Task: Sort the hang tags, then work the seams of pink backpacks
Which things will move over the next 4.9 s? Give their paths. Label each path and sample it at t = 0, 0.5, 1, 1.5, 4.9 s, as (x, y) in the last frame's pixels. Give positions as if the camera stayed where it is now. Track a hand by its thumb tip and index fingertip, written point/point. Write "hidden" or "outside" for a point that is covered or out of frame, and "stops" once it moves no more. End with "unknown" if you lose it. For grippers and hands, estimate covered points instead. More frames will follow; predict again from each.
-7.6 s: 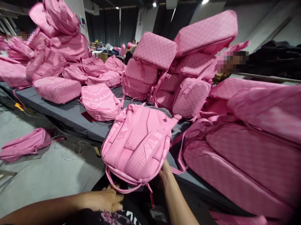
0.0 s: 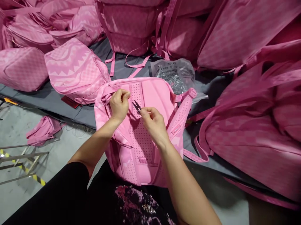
pink backpack with padded mesh back: (140, 131) (142, 127) (142, 126) (141, 125) (137, 134)
small thread snips: (138, 108) (140, 103) (137, 101) (135, 101) hidden
left hand: (128, 92)/(128, 96) (132, 88)/(131, 93) (132, 89)/(131, 93) (133, 89)/(131, 94) (169, 113)/(171, 106)
right hand: (141, 109)/(140, 111) (141, 106)/(143, 104) (138, 105)/(139, 98) (137, 105)/(138, 98) (205, 146)/(211, 130)

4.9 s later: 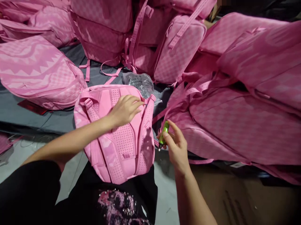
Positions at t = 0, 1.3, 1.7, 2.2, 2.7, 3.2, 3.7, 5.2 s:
pink backpack with padded mesh back: (118, 133) (116, 138) (114, 138) (114, 137) (101, 154) (118, 151) (123, 149) (120, 144)
green marker pen: (164, 135) (160, 156) (158, 149) (133, 147) (140, 147) (146, 148) (144, 154) (173, 125)
right hand: (162, 134)/(165, 123) (151, 155)/(159, 151) (152, 148)/(151, 144) (130, 147)/(129, 140) unknown

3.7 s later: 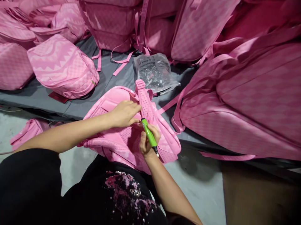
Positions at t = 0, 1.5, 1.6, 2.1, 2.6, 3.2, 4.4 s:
pink backpack with padded mesh back: (131, 133) (128, 127) (128, 128) (126, 126) (128, 124) (129, 123) (128, 126)
green marker pen: (150, 136) (184, 102) (177, 97) (172, 107) (166, 118) (167, 116) (166, 115)
left hand: (139, 119)/(137, 111) (141, 122)/(138, 119) (140, 123)/(137, 120) (142, 122)/(142, 116) (141, 123)/(144, 114) (141, 123)/(143, 115) (142, 123)/(140, 119)
right hand: (141, 134)/(146, 127) (166, 109)/(168, 97) (166, 99)/(168, 95) (160, 106)/(159, 112) (152, 115)/(152, 114) (153, 115)/(152, 115) (154, 113)/(153, 116)

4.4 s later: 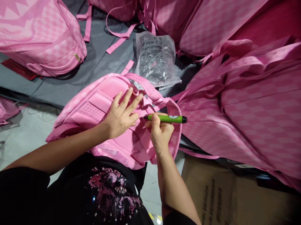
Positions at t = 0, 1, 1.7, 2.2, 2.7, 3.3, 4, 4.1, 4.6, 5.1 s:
pink backpack with padded mesh back: (118, 122) (119, 131) (118, 130) (117, 128) (118, 129) (117, 127) (116, 127) (117, 127) (116, 127) (114, 129)
green marker pen: (166, 119) (135, 135) (158, 129) (152, 131) (144, 119) (143, 119) (140, 119) (140, 118) (139, 119) (136, 117)
left hand: (135, 122)/(133, 116) (129, 102)/(144, 83) (126, 100)/(142, 73) (128, 102)/(131, 84) (127, 99)/(131, 86) (128, 97)/(131, 87) (128, 96)/(132, 86) (128, 96)/(132, 86) (128, 96)/(131, 86) (124, 98)/(132, 84)
right hand: (152, 114)/(149, 117) (129, 127)/(127, 120) (146, 120)/(145, 113) (145, 121)/(145, 114) (134, 120)/(132, 113) (134, 118)/(128, 114) (134, 117)/(127, 113) (133, 116)/(126, 113) (132, 118)/(128, 113) (130, 116)/(126, 109)

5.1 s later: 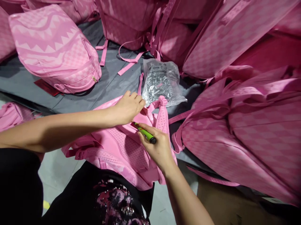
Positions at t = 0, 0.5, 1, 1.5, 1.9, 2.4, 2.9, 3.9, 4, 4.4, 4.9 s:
pink backpack with padded mesh back: (123, 144) (127, 147) (129, 149) (127, 147) (124, 145) (124, 145) (116, 143) (122, 144) (121, 144) (122, 147) (114, 150)
small thread snips: hidden hidden hidden hidden hidden hidden hidden hidden hidden (172, 117) (141, 137)
green marker pen: (146, 134) (140, 132) (138, 133) (129, 129) (128, 127) (130, 129) (126, 128) (161, 109) (163, 110) (178, 136) (150, 150)
left hand: (134, 115)/(141, 103) (121, 114)/(143, 97) (113, 112)/(135, 95) (116, 110)/(135, 96) (115, 109)/(135, 97) (115, 111)/(135, 97) (115, 108)/(132, 97) (116, 109)/(134, 96) (116, 109)/(134, 96) (138, 108)/(138, 93) (129, 131)/(132, 132)
right hand: (140, 132)/(136, 125) (135, 131)/(133, 124) (133, 132)/(130, 125) (124, 128)/(123, 120) (123, 126)/(123, 120) (123, 126)/(121, 120) (120, 125)/(118, 118) (165, 108)/(162, 108) (165, 109)/(163, 110) (180, 129)/(176, 121) (150, 138)/(145, 133)

